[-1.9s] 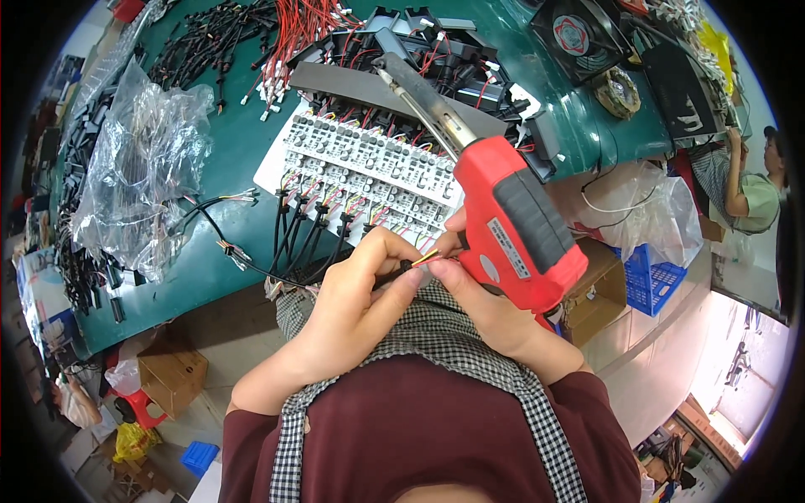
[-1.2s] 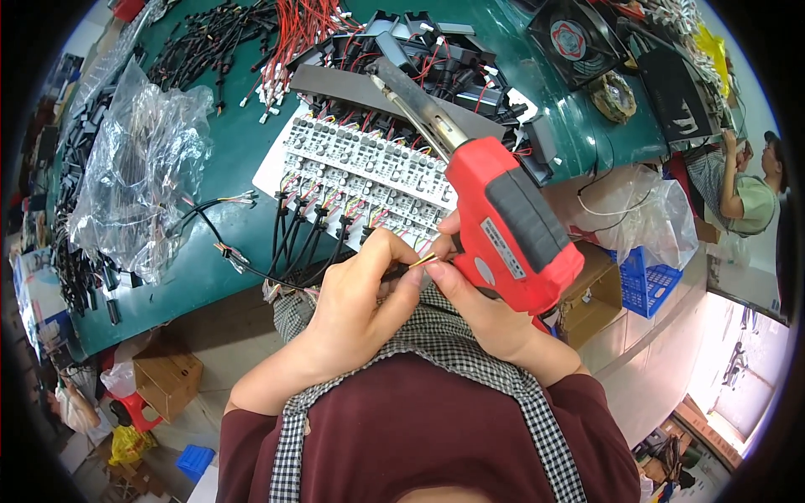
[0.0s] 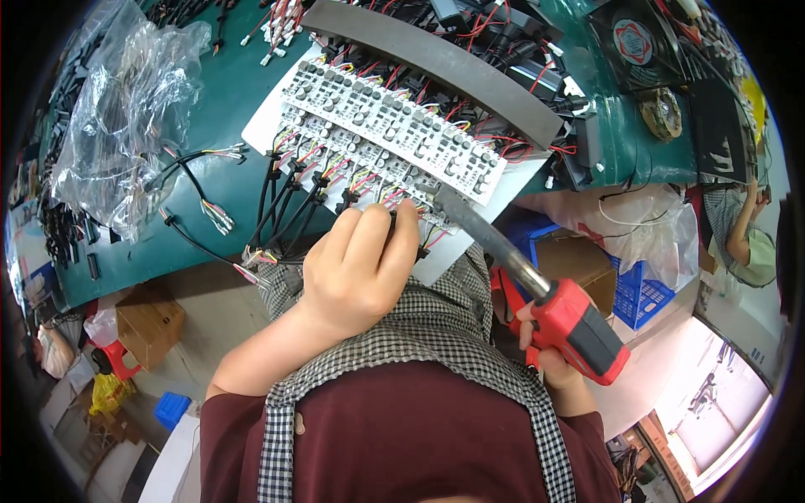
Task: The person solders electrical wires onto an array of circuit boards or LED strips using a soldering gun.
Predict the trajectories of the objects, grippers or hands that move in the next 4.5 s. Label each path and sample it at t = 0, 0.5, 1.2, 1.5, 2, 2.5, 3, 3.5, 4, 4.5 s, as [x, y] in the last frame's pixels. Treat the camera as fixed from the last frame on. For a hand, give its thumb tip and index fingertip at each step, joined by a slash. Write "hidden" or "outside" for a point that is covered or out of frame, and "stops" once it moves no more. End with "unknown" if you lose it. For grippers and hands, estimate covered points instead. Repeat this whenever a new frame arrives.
red soldering gun: [556, 312] [550, 306] [547, 305] [571, 316] [575, 324] [561, 319] [553, 312] [558, 316] [545, 318] [540, 316]
black cable with colored wire ends: [391, 224] [397, 222] [397, 216] [396, 210] [395, 214] [397, 213] [401, 207] [403, 211] [404, 207] [403, 203]
right hand: [516, 352]/[536, 295] [510, 348]/[535, 285] [505, 344]/[535, 285] [540, 356]/[542, 296] [527, 363]/[548, 298] [514, 359]/[539, 299] [510, 353]/[531, 297] [514, 355]/[537, 300] [501, 356]/[537, 298] [514, 346]/[522, 316]

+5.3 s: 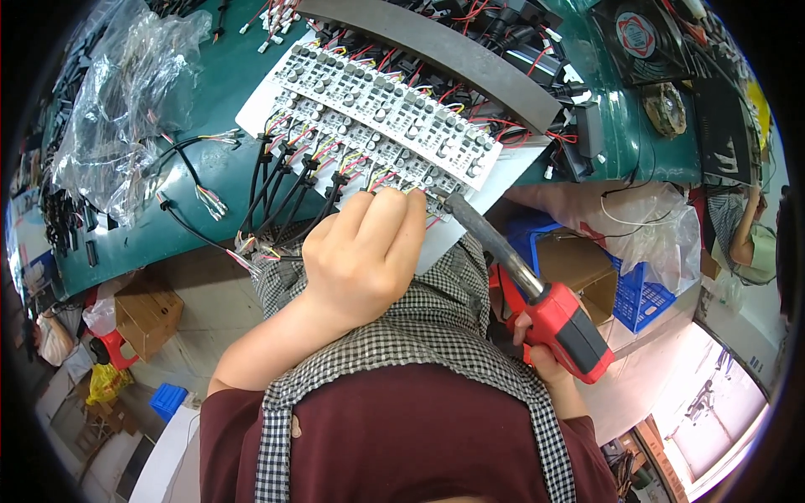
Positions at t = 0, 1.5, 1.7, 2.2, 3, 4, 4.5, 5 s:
red soldering gun: [553, 314] [591, 296] [598, 291] [547, 225] [537, 212] [581, 274] [576, 321] [565, 311]
black cable with colored wire ends: [405, 191] [382, 241] hidden hidden hidden hidden hidden hidden
black cable with colored wire ends: [201, 236] [183, 233] [305, 258] [441, 290] [432, 268] [410, 237] [294, 264] [296, 260]
left hand: [404, 215]/[413, 193] [174, 215]/[173, 221] [309, 272]/[320, 218] [444, 301]/[440, 281] [441, 284]/[429, 262] [395, 242]/[408, 231] [408, 228]/[420, 207] [404, 235]/[422, 209]
right hand: [507, 352]/[530, 298] [573, 341]/[562, 284] [529, 311]/[553, 276] [465, 285]/[485, 228] [458, 277]/[526, 182] [502, 302]/[524, 245] [519, 341]/[529, 320] [516, 340]/[530, 310]

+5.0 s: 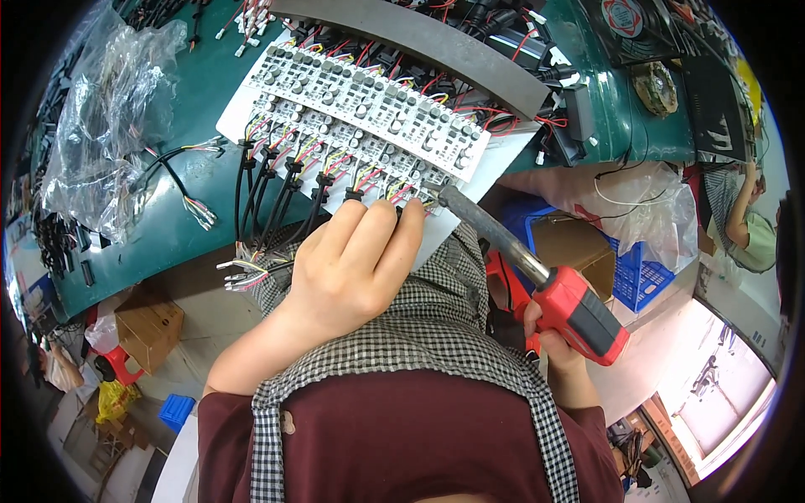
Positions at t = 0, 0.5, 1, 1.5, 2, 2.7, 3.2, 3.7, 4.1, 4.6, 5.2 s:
red soldering gun: [563, 297] [565, 301] [531, 292] [553, 285] [563, 290] [605, 295] [573, 303] [579, 302] [559, 302] [546, 297] [545, 297]
black cable with colored wire ends: [284, 265] [284, 263] [285, 271] [282, 265] [280, 267] [281, 263] [278, 281] [280, 285] [286, 296] stops
right hand: [515, 328]/[528, 298] [524, 336]/[544, 279] [505, 320]/[532, 271] [523, 315]/[543, 254] [532, 322]/[536, 268] [578, 334]/[567, 274] [544, 343]/[545, 275] [545, 340]/[553, 267] [526, 338]/[545, 276] [512, 334]/[534, 290] [509, 336]/[535, 279]

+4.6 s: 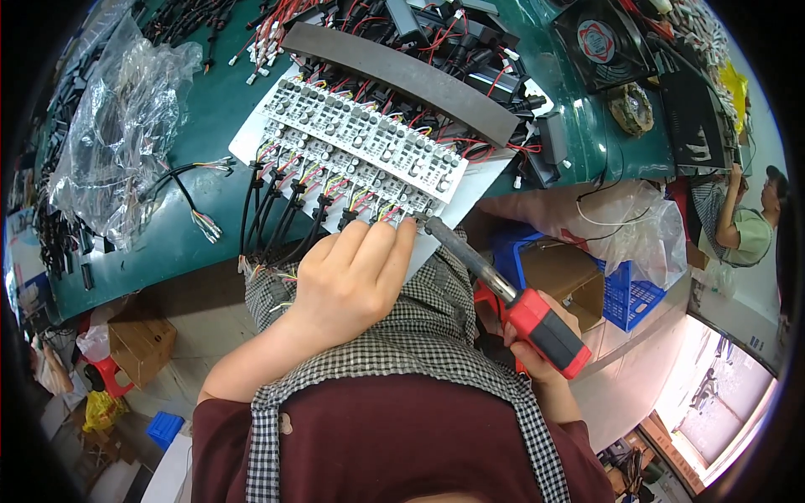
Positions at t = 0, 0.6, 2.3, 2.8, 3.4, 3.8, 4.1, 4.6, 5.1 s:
red soldering gun: [528, 312] [528, 313] [528, 321] [544, 326] [536, 321] [532, 321] [542, 325] [619, 299] [617, 298]
black cable with colored wire ends: [287, 306] [287, 306] [405, 222] [406, 221] [401, 236] [400, 236] [402, 234] [310, 317] [310, 317]
left hand: [387, 253]/[401, 221] [387, 252]/[401, 220] [394, 250]/[409, 225] [394, 250]/[409, 225] [395, 255]/[414, 225] [396, 257]/[414, 225] [398, 256]/[416, 224] outside unknown
right hand: [497, 347]/[517, 306] [495, 351]/[518, 296] [501, 352]/[514, 319] [509, 356]/[530, 304] [502, 356]/[522, 303] [506, 353]/[515, 320] [507, 359]/[523, 311] [596, 329]/[577, 292] [594, 328]/[581, 287]

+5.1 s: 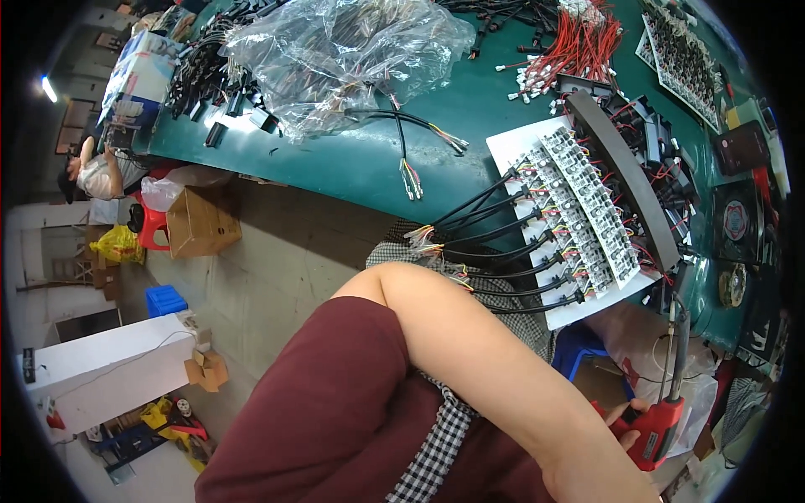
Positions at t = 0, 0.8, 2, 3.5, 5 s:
red soldering gun: [657, 421] [624, 433] [593, 418] [686, 316] [676, 338]
white circuit board panel: [595, 204] [595, 204] [595, 204] [591, 206] [579, 210]
black cable with colored wire ends: [528, 311] [580, 293] [568, 296] [513, 305] [513, 305]
right hand: [633, 436]/[635, 403] [594, 454]/[605, 406] [552, 426]/[579, 400] [682, 344]/[671, 283] [671, 366]/[666, 311]

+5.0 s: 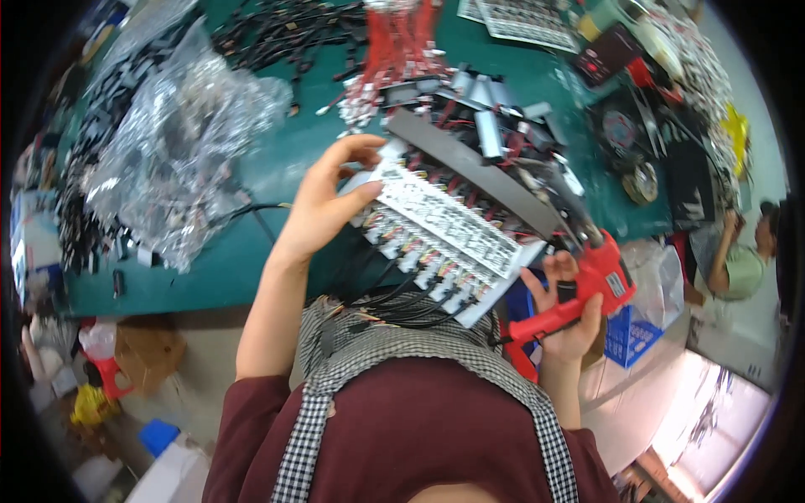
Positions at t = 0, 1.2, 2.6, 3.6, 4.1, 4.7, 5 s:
red soldering gun: [596, 274] [606, 279] [556, 277] [544, 270] [551, 270] [577, 293] [542, 268]
black cable with colored wire ends: [255, 207] [248, 201] [472, 316] [458, 316] [468, 310] [264, 243] [271, 232]
black cable with colored wire ends: [264, 226] [259, 209] [266, 206] stops
left hand: [381, 188]/[381, 145] [257, 235]/[256, 216] [471, 326]/[476, 316] [467, 322]/[463, 308] [473, 317]/[470, 308] [351, 219]/[361, 207] [354, 224]/[365, 202]
right hand: [602, 300]/[575, 255] [609, 304]/[591, 260] [492, 317]/[570, 234] [480, 315]/[535, 233] [483, 314]/[541, 233] [511, 346]/[528, 280] [526, 307]/[500, 266]

